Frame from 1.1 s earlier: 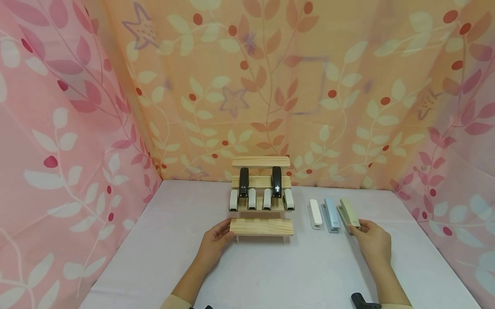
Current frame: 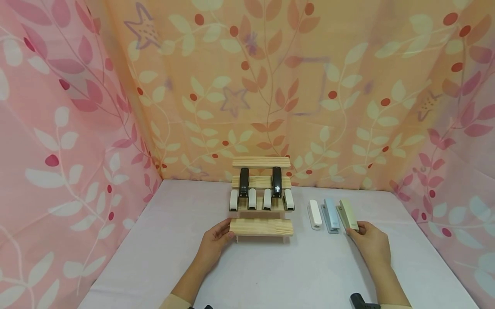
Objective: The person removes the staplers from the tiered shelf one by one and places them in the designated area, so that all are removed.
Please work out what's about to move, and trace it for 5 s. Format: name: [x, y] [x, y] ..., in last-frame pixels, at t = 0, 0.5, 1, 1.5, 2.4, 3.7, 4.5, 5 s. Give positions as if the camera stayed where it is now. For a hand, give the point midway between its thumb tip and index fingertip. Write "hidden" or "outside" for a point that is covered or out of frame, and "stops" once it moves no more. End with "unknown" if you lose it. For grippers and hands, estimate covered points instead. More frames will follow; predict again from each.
black stapler: [277, 182] [277, 182] [277, 182] [277, 182] [277, 182] [278, 181] [297, 181] [322, 188]
right hand: [353, 229] [357, 221] [338, 206] [306, 196] [277, 186] [278, 188] [303, 189] [331, 197]

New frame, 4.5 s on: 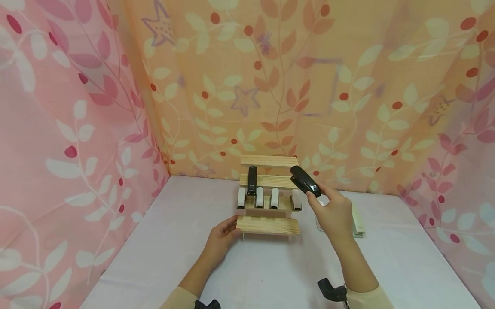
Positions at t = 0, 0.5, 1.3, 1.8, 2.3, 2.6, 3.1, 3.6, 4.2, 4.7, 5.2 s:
black stapler: [306, 181] [331, 188] [361, 193] [369, 199] [378, 207] [380, 214] [379, 217] [374, 217] [370, 218] stops
right hand: [312, 189] [340, 198] [370, 203] [378, 206] [386, 214] [389, 221] [386, 225] [379, 225] [374, 231] [374, 232] [379, 217]

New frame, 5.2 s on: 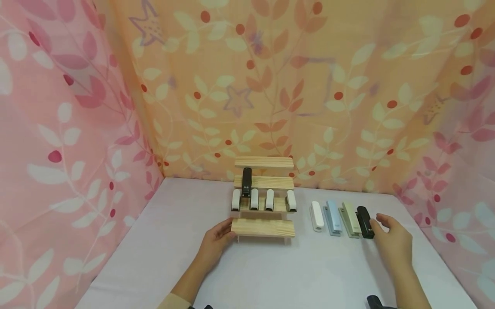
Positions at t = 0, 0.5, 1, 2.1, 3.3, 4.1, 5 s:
black stapler: [247, 182] [247, 182] [247, 182] [247, 182] [247, 182] [253, 178] [297, 189]
right hand: [375, 217] [345, 200] [302, 189] [247, 188] [242, 188] [258, 183] [307, 196]

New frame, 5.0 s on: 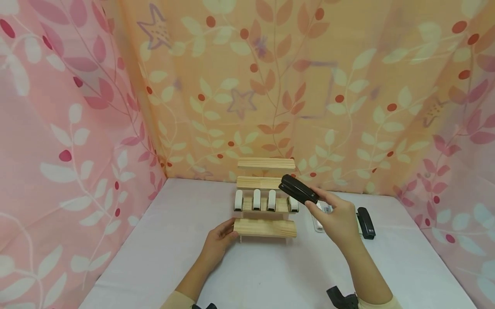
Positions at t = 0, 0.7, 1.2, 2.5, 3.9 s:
black stapler: [299, 190] [332, 200] [357, 196] [390, 216] [383, 223]
right hand: [309, 196] [344, 209] [368, 204] [400, 220] [391, 230]

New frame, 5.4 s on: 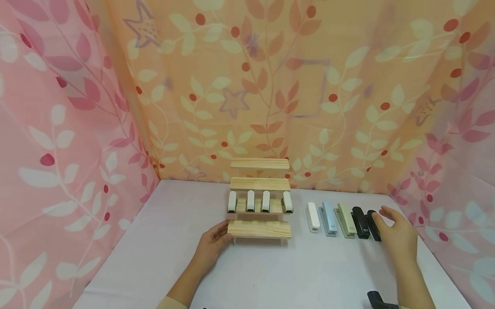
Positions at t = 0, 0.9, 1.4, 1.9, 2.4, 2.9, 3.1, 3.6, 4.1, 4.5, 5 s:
small white stapler: [287, 202] [287, 202] [287, 202] [287, 202] [287, 202] [293, 203] [300, 204] [321, 213] [329, 226] [327, 233] [325, 239]
right hand: [380, 211] [324, 201] [298, 202] [287, 204] [285, 206] [292, 207] [300, 208] [322, 217] [330, 232] [327, 239] [325, 246]

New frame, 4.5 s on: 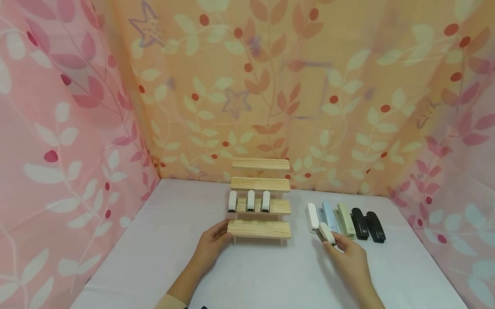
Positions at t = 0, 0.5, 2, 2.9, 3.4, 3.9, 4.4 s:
small white stapler: [326, 233] [324, 239] [319, 243] stops
right hand: [326, 239] [325, 246] [320, 250] [301, 213] [281, 207] [269, 205] [266, 207]

